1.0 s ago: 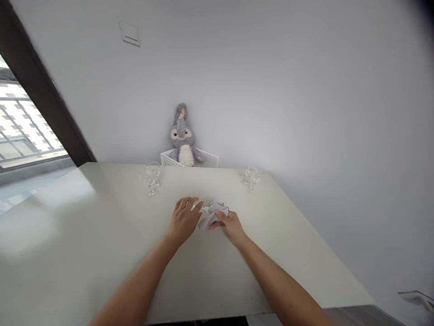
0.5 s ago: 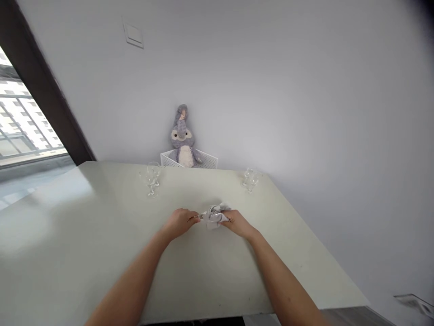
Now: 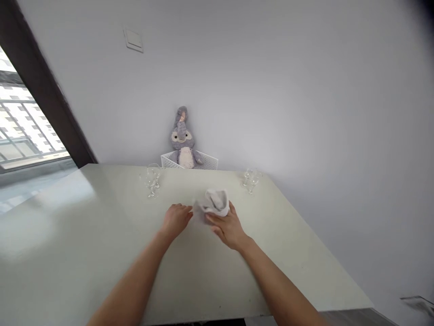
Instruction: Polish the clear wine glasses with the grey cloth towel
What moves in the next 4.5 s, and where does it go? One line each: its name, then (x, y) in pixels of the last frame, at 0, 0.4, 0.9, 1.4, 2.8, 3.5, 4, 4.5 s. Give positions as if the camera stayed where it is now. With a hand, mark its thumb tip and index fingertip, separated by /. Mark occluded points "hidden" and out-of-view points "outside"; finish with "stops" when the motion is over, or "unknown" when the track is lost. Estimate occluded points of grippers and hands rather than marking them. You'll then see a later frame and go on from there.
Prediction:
grey cloth towel: (213, 205) (214, 212) (217, 204) (212, 207) (193, 230) stops
clear wine glass: (205, 209) (215, 219) (215, 210) (214, 206) (167, 201) (254, 187) stops
left hand: (191, 213)/(189, 217) (205, 222)/(204, 219) (205, 218)/(206, 210) (209, 225)/(212, 207) (174, 198)/(161, 198) unknown
right hand: (213, 226)/(207, 217) (222, 208)/(215, 206) (229, 204)/(218, 204) (211, 218)/(208, 207) (201, 245)/(193, 236) (248, 198)/(246, 199) (252, 198)/(252, 199) (203, 244)/(203, 240)

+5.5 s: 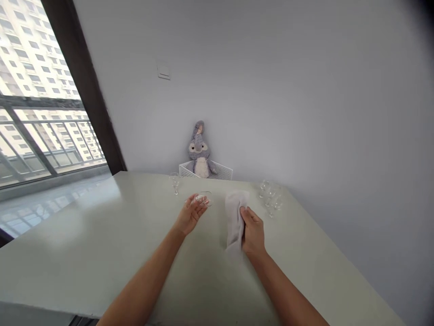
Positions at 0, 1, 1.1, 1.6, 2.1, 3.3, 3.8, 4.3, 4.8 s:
grey cloth towel: (235, 220) (214, 240) (212, 241) (212, 240) (214, 235) (243, 203) (229, 215) (218, 215) (220, 222)
clear wine glass: (202, 199) (212, 219) (211, 220) (212, 219) (215, 221) (206, 203) (225, 225) (224, 208) (219, 213)
left hand: (197, 200)/(198, 196) (215, 223)/(218, 213) (213, 220)/(217, 214) (212, 220)/(216, 212) (214, 220)/(218, 214) (199, 213)/(200, 216) (215, 230)/(216, 226) (213, 223)/(215, 209) (218, 223)/(212, 210)
right hand: (241, 209)/(238, 212) (225, 220)/(216, 223) (217, 227)/(212, 225) (220, 224)/(213, 228) (217, 228)/(214, 230) (239, 216)/(236, 203) (231, 216)/(226, 215) (223, 221)/(216, 214) (220, 227)/(219, 225)

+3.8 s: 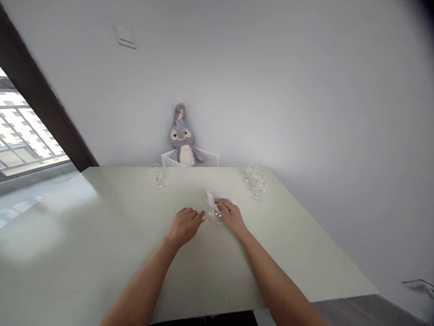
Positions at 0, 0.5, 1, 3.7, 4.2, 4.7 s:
grey cloth towel: (216, 203) (205, 205) (209, 211) (195, 231) (195, 231) (189, 230)
clear wine glass: (213, 215) (211, 198) (205, 204) (266, 195) stops
left hand: (203, 220)/(205, 215) (201, 213)/(201, 200) (206, 213)/(199, 200) unknown
right hand: (219, 204)/(213, 203) (210, 211)/(203, 204) (208, 216)/(207, 214) (268, 209)/(268, 209) unknown

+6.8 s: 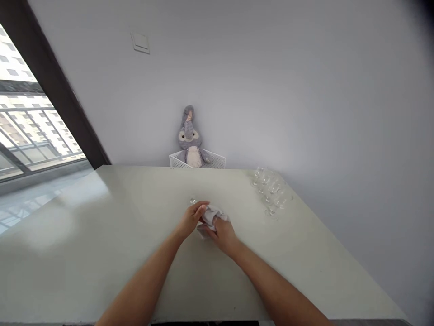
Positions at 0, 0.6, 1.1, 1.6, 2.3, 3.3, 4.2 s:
grey cloth towel: (212, 218) (214, 217) (214, 228) (226, 216) (216, 205) (220, 203) (214, 222)
clear wine glass: (205, 212) (207, 211) (214, 211) (211, 202) (215, 204) (219, 201) (207, 205)
left hand: (205, 206)/(210, 203) (205, 207)/(209, 200) (206, 217)/(208, 208) (200, 210)/(202, 206) (209, 215)/(206, 221) (210, 216)/(211, 217) (209, 208)/(206, 201)
right hand: (206, 226)/(206, 219) (207, 225)/(206, 222) (220, 215)/(217, 215) (233, 206)/(233, 208) (212, 222)/(207, 211) (223, 210)/(216, 201) (210, 219)/(211, 213)

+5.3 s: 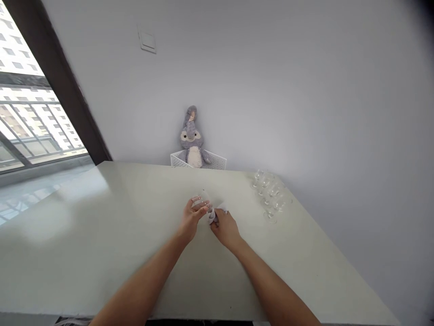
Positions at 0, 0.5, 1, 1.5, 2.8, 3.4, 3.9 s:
grey cloth towel: (216, 215) (208, 216) (197, 239) (204, 238) (210, 234) (215, 237) (227, 211)
clear wine glass: (201, 203) (193, 202) (182, 202) (258, 226) (292, 219) stops
left hand: (205, 207)/(201, 198) (202, 206)/(191, 197) (196, 206)/(180, 193) (229, 243)/(224, 215) (221, 230)/(224, 215) (212, 218)/(217, 209) (193, 203)/(193, 198)
right hand: (214, 222)/(211, 215) (213, 215)/(213, 204) (208, 231)/(211, 229) (244, 226)/(243, 229) (262, 227)/(262, 217) (238, 240)/(231, 229) (238, 201)/(238, 207)

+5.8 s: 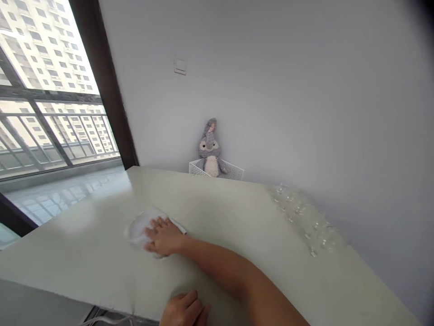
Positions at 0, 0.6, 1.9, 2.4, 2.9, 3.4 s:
grey cloth towel: (153, 233) (266, 234) (224, 290) stops
clear wine glass: (313, 227) (313, 227) (307, 223) (256, 204) (207, 191) (203, 194)
clear wine glass: (322, 240) (322, 240) (316, 236) (260, 215) (208, 202) (205, 205)
right hand: (147, 244)/(148, 228) (257, 242)/(258, 228) (297, 238)/(303, 222) (245, 220)/(251, 205) (200, 216)/(206, 196) (296, 229)/(299, 220)

